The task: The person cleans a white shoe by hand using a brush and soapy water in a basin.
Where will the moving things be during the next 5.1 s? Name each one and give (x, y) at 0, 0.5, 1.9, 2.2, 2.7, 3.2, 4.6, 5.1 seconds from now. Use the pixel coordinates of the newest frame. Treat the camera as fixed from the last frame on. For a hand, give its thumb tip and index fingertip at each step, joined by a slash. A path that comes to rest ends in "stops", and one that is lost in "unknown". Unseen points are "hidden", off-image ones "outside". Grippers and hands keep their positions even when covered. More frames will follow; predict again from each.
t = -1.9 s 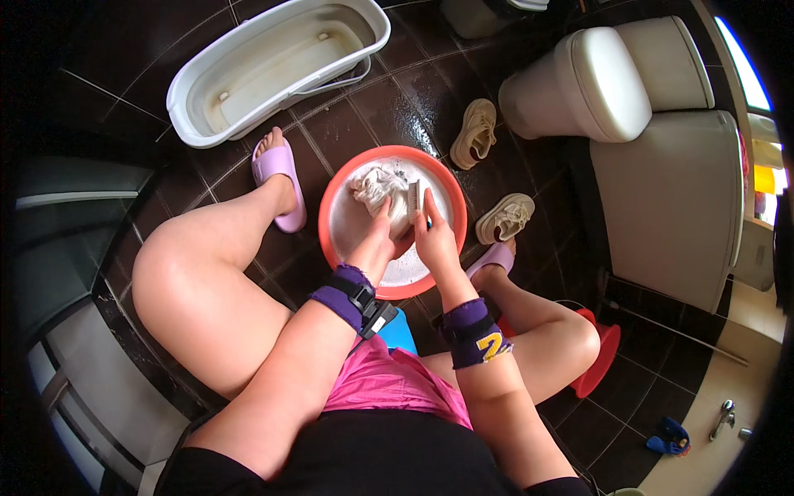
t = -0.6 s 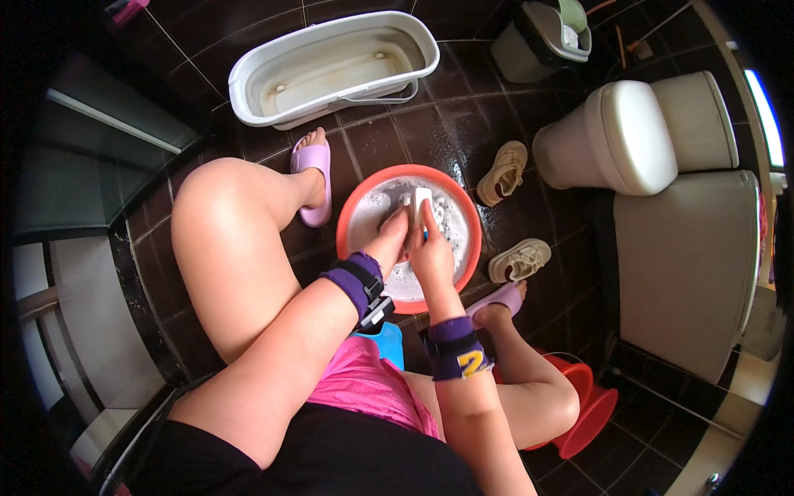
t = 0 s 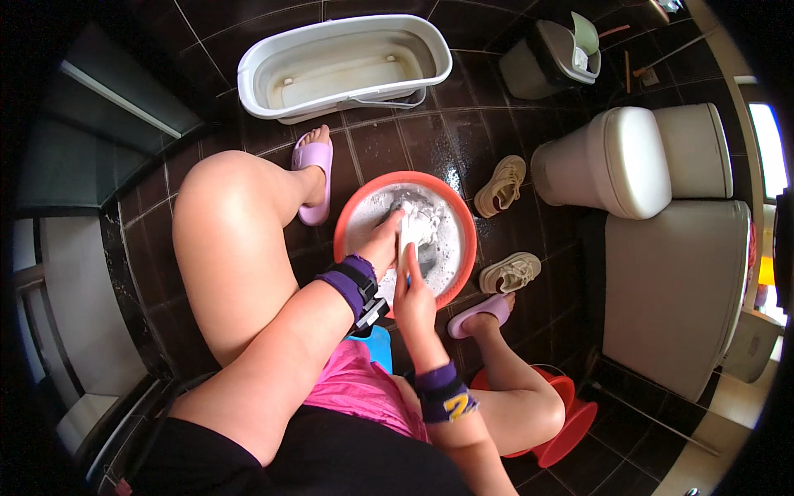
white scrub brush with blue handle: (406, 244) (401, 257) (406, 278) (424, 230) (420, 226) (416, 223) (423, 258) (437, 257)
left hand: (400, 208)/(416, 218) (394, 212)/(412, 224) (393, 249)/(405, 251) (401, 243)/(411, 247) (402, 241)/(408, 248) (400, 244)/(408, 249) (398, 229)/(431, 236) (400, 229)/(431, 232)
right hand: (396, 270)/(412, 242) (397, 282)/(410, 255) (407, 291)/(416, 269) (412, 241)/(421, 224) (417, 239)/(426, 222) (414, 238)/(423, 220) (418, 274)/(428, 248) (432, 274)/(446, 250)

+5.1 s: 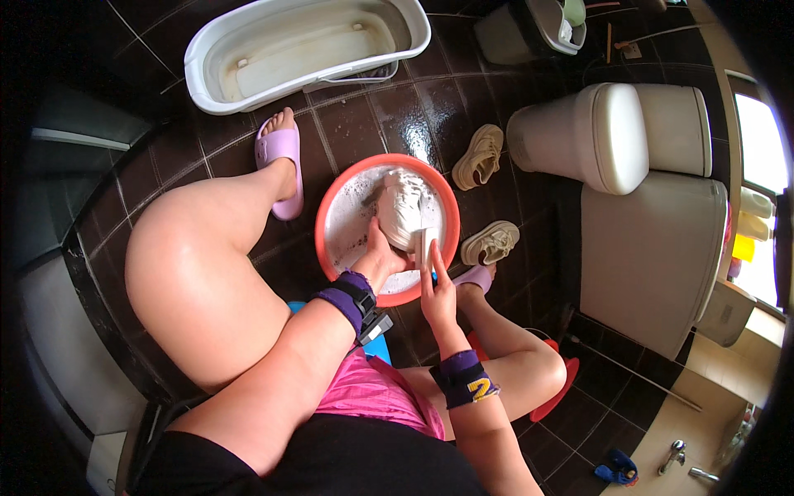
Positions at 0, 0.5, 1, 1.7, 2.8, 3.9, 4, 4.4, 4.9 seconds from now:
white sneaker: (399, 211) (412, 213) (413, 209) (417, 209) (409, 208) (385, 213) stops
white scrub brush with blue handle: (427, 248) (419, 246) (439, 231) (449, 232) (455, 217) (403, 245) (395, 249) (412, 242) (416, 229)
left hand: (383, 217)/(414, 217) (397, 225)/(420, 226) (416, 227)/(437, 219) (408, 224)/(433, 219) (405, 221)/(433, 233) (363, 221)/(381, 225) stops
right hand: (423, 266)/(435, 241) (410, 263)/(426, 236) (431, 246)/(448, 222) (437, 244)/(454, 222) (444, 232)/(459, 215) (400, 264)/(410, 241) (397, 267)/(405, 243) (408, 255)/(418, 232) (411, 242)/(421, 221)

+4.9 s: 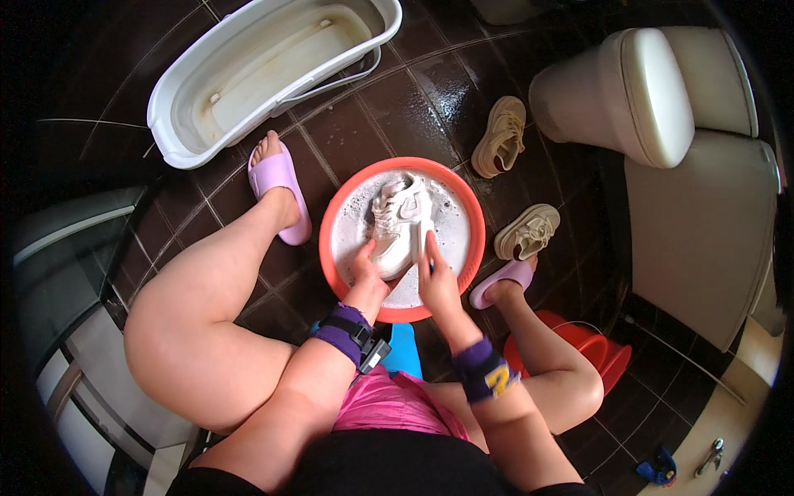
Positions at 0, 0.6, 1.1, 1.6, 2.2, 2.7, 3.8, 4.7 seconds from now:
white sneaker: (398, 222) (400, 224) (402, 223) (404, 223) (399, 233) (403, 241) (422, 247) (419, 239)
white scrub brush with blue handle: (424, 239) (418, 254) (445, 207) (419, 263) (453, 250) (444, 260) (412, 238) (408, 254)
left hand: (369, 238)/(388, 235) (369, 243)/(386, 240) (371, 240)/(388, 237) (380, 237)/(400, 232) (393, 243)/(422, 253) (397, 245)/(399, 258) (386, 227)/(415, 230) (394, 228)/(415, 232)
right hand: (420, 255)/(429, 229) (412, 272)/(424, 243) (440, 214)/(450, 197) (424, 281)/(433, 257) (428, 267)/(464, 241) (416, 266)/(451, 247) (406, 272)/(407, 241) (406, 290)/(409, 260)

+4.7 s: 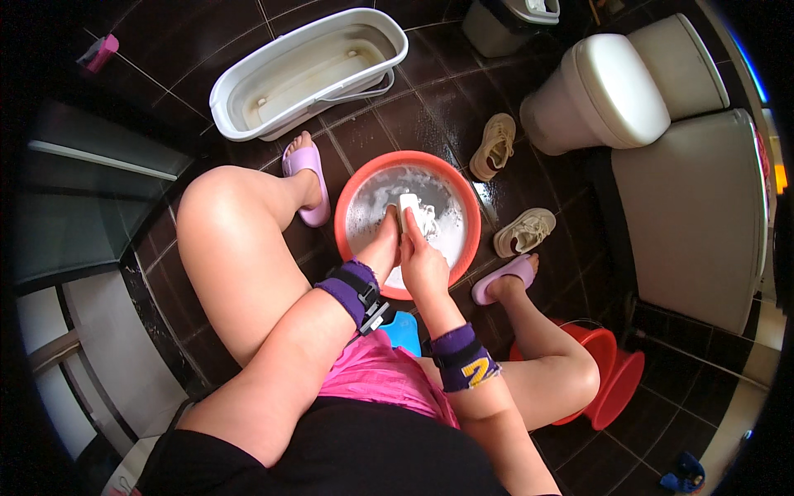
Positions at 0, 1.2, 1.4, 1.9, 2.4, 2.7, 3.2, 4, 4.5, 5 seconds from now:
white sneaker: (421, 221) (427, 204) (422, 211) (417, 214) (412, 209) (405, 212) (417, 215) stops
white scrub brush with blue handle: (408, 212) (417, 201) (405, 233) (403, 238) (396, 228) (390, 238) (397, 246) (401, 218) (412, 229) (406, 231)
left hand: (399, 208)/(418, 217) (395, 197)/(413, 204) (398, 199)/(414, 206) (392, 205)/(405, 207) (395, 207)/(408, 213) (391, 209)/(404, 216) (388, 215)/(403, 221) (380, 218)/(400, 231) (400, 225)/(402, 230) (398, 231)/(402, 236)
right hand: (405, 244)/(409, 218) (408, 223)/(415, 197) (402, 252)/(408, 224) (403, 259)/(409, 230) (406, 250)/(411, 222) (402, 259)/(405, 230) (395, 266)/(401, 238) (395, 236)/(400, 215) (413, 241)/(416, 219) (410, 243)/(412, 221)

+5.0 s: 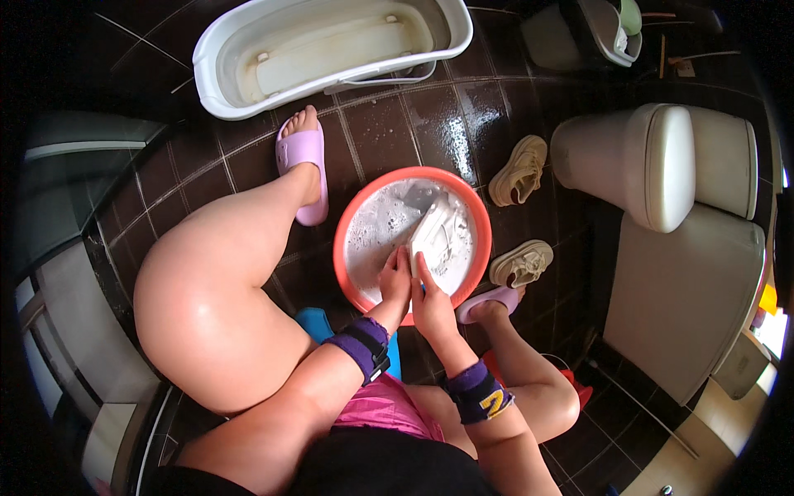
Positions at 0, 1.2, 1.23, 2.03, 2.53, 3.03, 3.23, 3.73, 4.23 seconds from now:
white sneaker: (429, 234) (421, 247) (427, 248) (407, 259) (394, 254) (397, 250) (395, 252) (392, 255) (400, 244)
white scrub brush with blue handle: (416, 262) (465, 230) (471, 235) (457, 261) (436, 274) (434, 278) (434, 277) (432, 279) (435, 264)
left hand: (402, 251)/(402, 251) (413, 254)/(406, 261) (413, 255)/(404, 261) (396, 241)/(384, 260) (391, 232)/(376, 228) (404, 279)/(402, 268) (398, 265)/(392, 255) (396, 254)/(390, 250) (402, 263)/(390, 281)
right hand: (419, 277)/(424, 251) (457, 248)/(471, 242) (458, 251)/(469, 247) (435, 278)/(443, 259) (416, 279)/(411, 276) (419, 273)/(416, 277) (419, 276)/(416, 279) (416, 272)/(411, 272) (403, 263)/(407, 265)

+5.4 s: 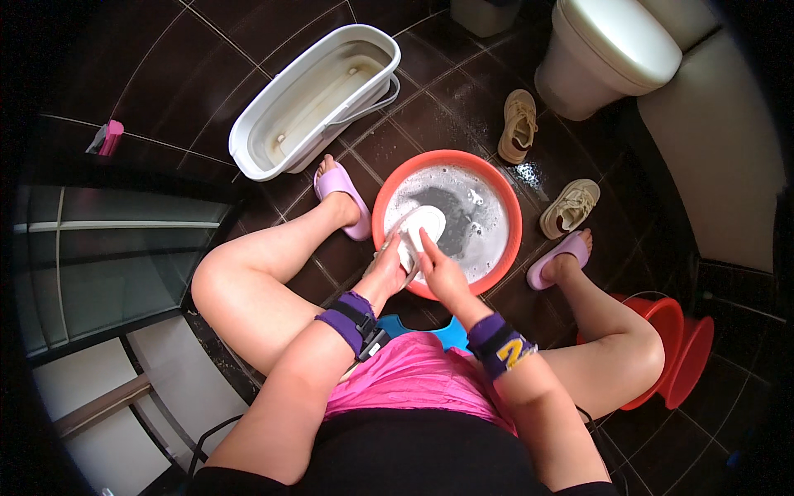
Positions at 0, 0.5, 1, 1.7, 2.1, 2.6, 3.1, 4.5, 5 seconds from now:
white scrub brush with blue handle: (414, 241) (423, 223) (403, 251) (450, 223) (422, 245) (481, 236) (428, 227) (469, 225) (426, 232)
left hand: (396, 235)/(413, 232) (397, 228)/(417, 225) (393, 233)/(411, 227) (393, 227)/(417, 221) (404, 231)/(419, 221) (409, 231)/(423, 216) (407, 230)/(423, 219) (417, 231)/(431, 227) (414, 234)/(430, 228)
right hand: (421, 257)/(422, 231) (426, 235)/(431, 213) (408, 269)/(409, 241) (449, 234)/(458, 213) (426, 262)/(431, 234) (478, 245)/(487, 227) (430, 240)/(433, 218) (464, 235)/(476, 216) (428, 245)/(431, 227)

